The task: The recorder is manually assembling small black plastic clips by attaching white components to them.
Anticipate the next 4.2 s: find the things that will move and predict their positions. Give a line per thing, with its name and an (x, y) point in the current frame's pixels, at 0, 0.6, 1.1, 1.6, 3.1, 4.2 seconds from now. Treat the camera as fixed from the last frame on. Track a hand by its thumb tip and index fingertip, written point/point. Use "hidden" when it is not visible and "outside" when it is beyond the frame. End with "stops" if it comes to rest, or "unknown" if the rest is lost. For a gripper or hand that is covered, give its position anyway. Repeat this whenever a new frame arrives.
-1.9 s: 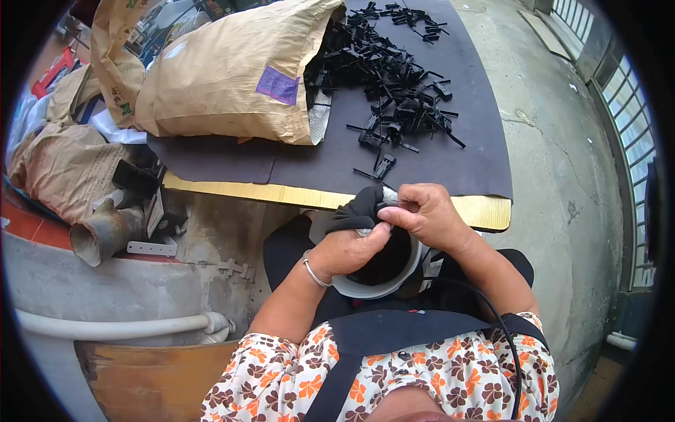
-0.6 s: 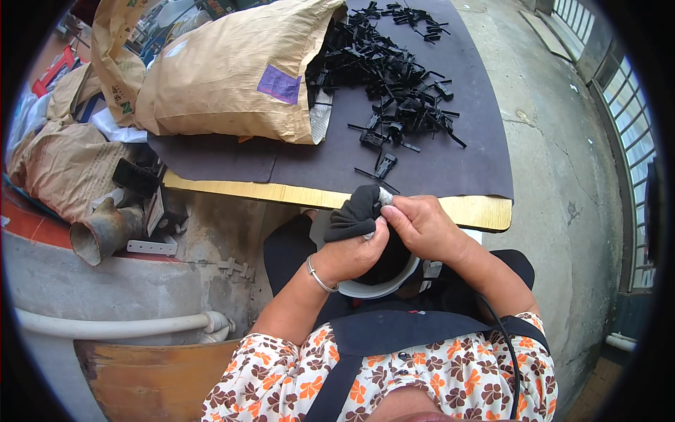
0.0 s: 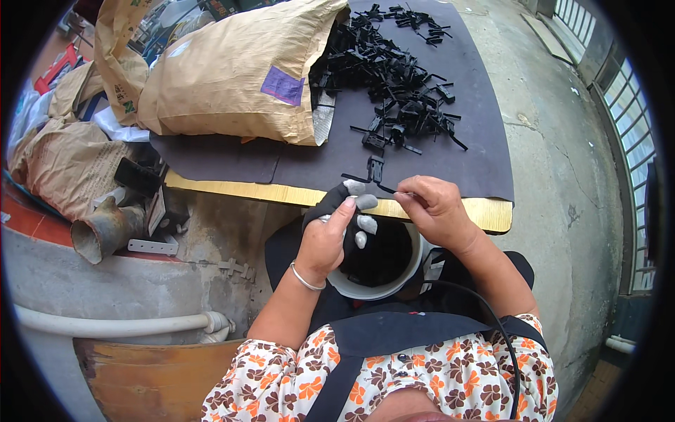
small metal blade tool: (407, 194) (401, 200) (401, 200) (401, 200) (435, 143) (399, 196)
black plastic clip: (376, 170) (387, 204) (381, 198) (374, 192) hidden hidden
left hand: (353, 199)/(365, 191) (391, 223)/(390, 193) (385, 215)/(388, 187) (378, 206)/(375, 179) (384, 209)/(387, 190) (391, 213)/(393, 189)
right hand: (399, 198)/(401, 189) (391, 207)/(401, 207) (389, 204)/(399, 211) (397, 207)/(396, 202) (434, 141)/(438, 132) (398, 203)/(406, 209)

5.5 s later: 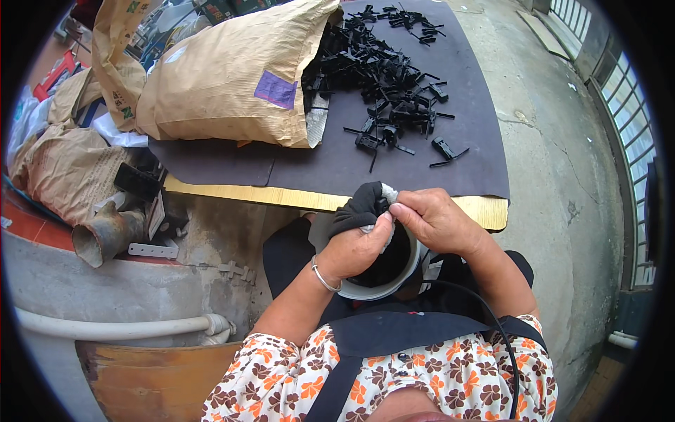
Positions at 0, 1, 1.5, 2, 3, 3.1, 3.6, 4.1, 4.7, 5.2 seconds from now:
small metal blade tool: hidden (402, 201) hidden hidden hidden hidden (410, 151) (409, 164) (408, 184) hidden
black plastic clip: (443, 149) (381, 192) (384, 198) (382, 198) (376, 203) hidden hidden hidden hidden hidden
black plastic clip: hidden hidden hidden hidden hidden hidden hidden (397, 158) (395, 185) (397, 183)
left hand: (387, 216)/(392, 197) (383, 196)/(387, 183) (389, 212)/(390, 183) (386, 209)/(386, 183) (380, 213)/(384, 195) (382, 217)/(386, 200) (381, 223)/(377, 203) (395, 172)/(390, 146) (402, 199)/(402, 168) (394, 197)/(395, 172)
right hand: (395, 207)/(403, 212) (397, 209)/(403, 202) (394, 202)/(405, 210) (392, 198)/(399, 207) (390, 207)/(401, 214) (388, 206)/(398, 213) (412, 157)/(418, 149) (415, 192)/(417, 188) (402, 187)/(414, 191) (398, 189)/(408, 200)

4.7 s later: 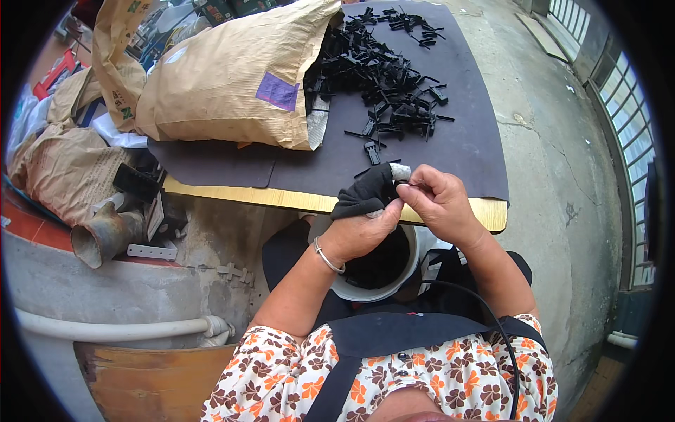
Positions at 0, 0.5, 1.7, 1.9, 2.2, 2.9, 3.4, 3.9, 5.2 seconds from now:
small metal blade tool: (409, 186) hidden hidden hidden (391, 181) (398, 197) (403, 212) hidden hidden
black plastic clip: (397, 187) (398, 184) (381, 198) hidden hidden hidden hidden hidden hidden
black plastic clip: (372, 152) (372, 152) (372, 152) (372, 152) (372, 152) (374, 184) (388, 185) (381, 197) hidden
left hand: (403, 201)/(403, 170) (396, 199)/(396, 174) (385, 208)/(389, 195) (384, 209)/(388, 193) (365, 222)/(364, 202) (368, 185)/(368, 167) (364, 206)/(369, 186) (376, 214)/(377, 183) (384, 214)/(383, 185)
right hand: (404, 189)/(416, 193) (399, 191)/(409, 201) (396, 202)/(406, 210) (389, 204)/(398, 214) (388, 184)/(395, 182) (384, 214)/(387, 196) (392, 210)/(391, 205) (383, 215)/(394, 212) (387, 205)/(396, 211)

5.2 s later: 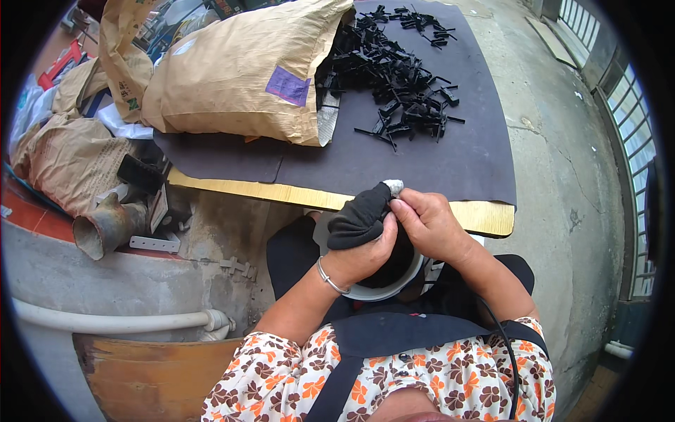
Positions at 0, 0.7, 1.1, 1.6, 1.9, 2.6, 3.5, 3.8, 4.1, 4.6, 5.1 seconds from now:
small metal blade tool: hidden (413, 220) (407, 206) (401, 204) (397, 203) (389, 208) (438, 167) (450, 156) (442, 155) (428, 182) (409, 216)
bunch of black plastic clips: (411, 119) (411, 119) (411, 119) (411, 119) (411, 119) (411, 119) (419, 118) (422, 140) (383, 158) stops
black plastic clip: hidden hidden hidden hidden hidden hidden hidden hidden hidden (424, 199) (389, 219)
left hand: (390, 214)/(390, 185) (378, 214)/(384, 184) (386, 219)/(391, 201) (389, 217)/(390, 199) (386, 216)/(388, 196) (358, 201)/(375, 182) (433, 93)/(424, 78) (413, 159)/(413, 138) (397, 137)/(392, 111) (404, 211)/(402, 184) (394, 236)/(400, 214)
right hand: (394, 205)/(403, 211) (405, 216)/(401, 211) (400, 214)/(406, 208) (395, 204)/(403, 211) (403, 202)/(412, 214) (378, 236)/(386, 196) (435, 171)/(439, 168) (447, 159)/(452, 153) (446, 162)/(444, 151) (438, 219)/(448, 215) (394, 231)/(408, 222)

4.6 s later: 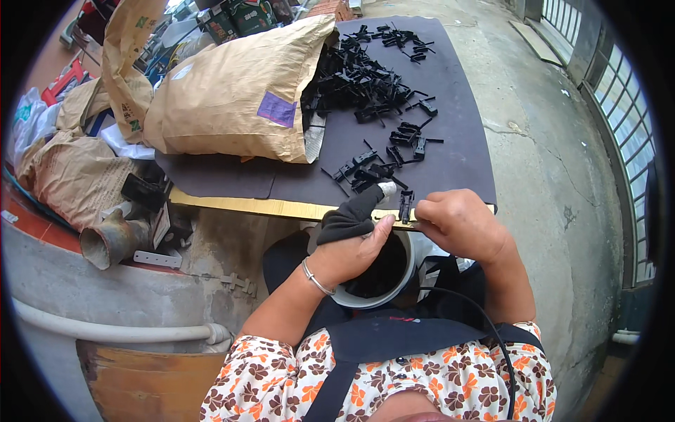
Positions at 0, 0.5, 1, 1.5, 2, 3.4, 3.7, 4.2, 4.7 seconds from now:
small metal blade tool: (411, 190) (392, 222) (392, 222) (392, 223) (392, 223) (415, 189) (395, 208) (394, 196) hidden
black plastic clip: (406, 206) (375, 226) (376, 219) (367, 217) (358, 214) hidden hidden hidden hidden
black plastic clip: hidden hidden hidden hidden hidden (375, 180) (364, 181) (349, 204) (364, 217)
black plastic clip: hidden hidden hidden hidden hidden (395, 172) (385, 188) (391, 176) (398, 164)
left hand: (388, 217)/(385, 193) (380, 241)/(385, 221) (379, 233)/(381, 209) (376, 228)/(375, 205) (359, 220)/(358, 197) (363, 227)/(368, 218) (361, 202)/(360, 185) (329, 198)/(333, 185) (344, 205)/(352, 192)
right hand: (421, 224)/(430, 219) (379, 236)/(391, 228) (383, 225)/(393, 227) (375, 223)/(381, 228) (389, 226)/(386, 220) (409, 193)/(413, 189) (393, 212)/(396, 209) (396, 198)/(403, 202) (385, 230)/(382, 212)

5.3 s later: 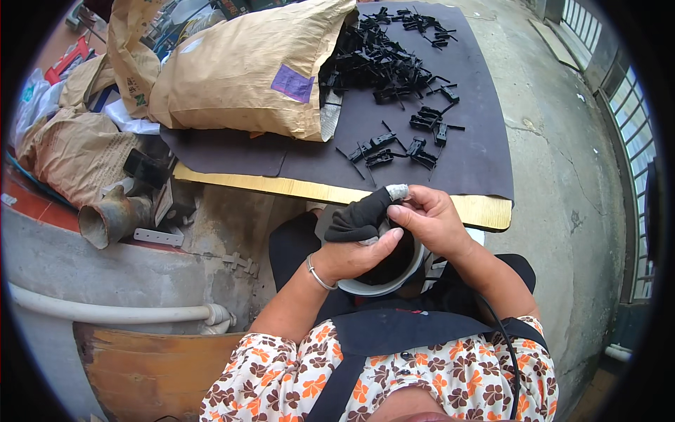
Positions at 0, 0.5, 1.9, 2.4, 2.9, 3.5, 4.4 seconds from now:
left hand: (395, 228)/(398, 198) (388, 215)/(390, 188) (388, 216)/(393, 196) (389, 217)/(393, 206) (357, 219)/(355, 199) (162, 185)/(154, 192) (151, 177)/(165, 191)
right hand: (386, 212)/(393, 215) (395, 205)/(405, 212) (401, 210)/(407, 216) (387, 210)/(395, 218) (427, 167)/(435, 164) (444, 169)/(447, 170) (457, 168)/(458, 169)

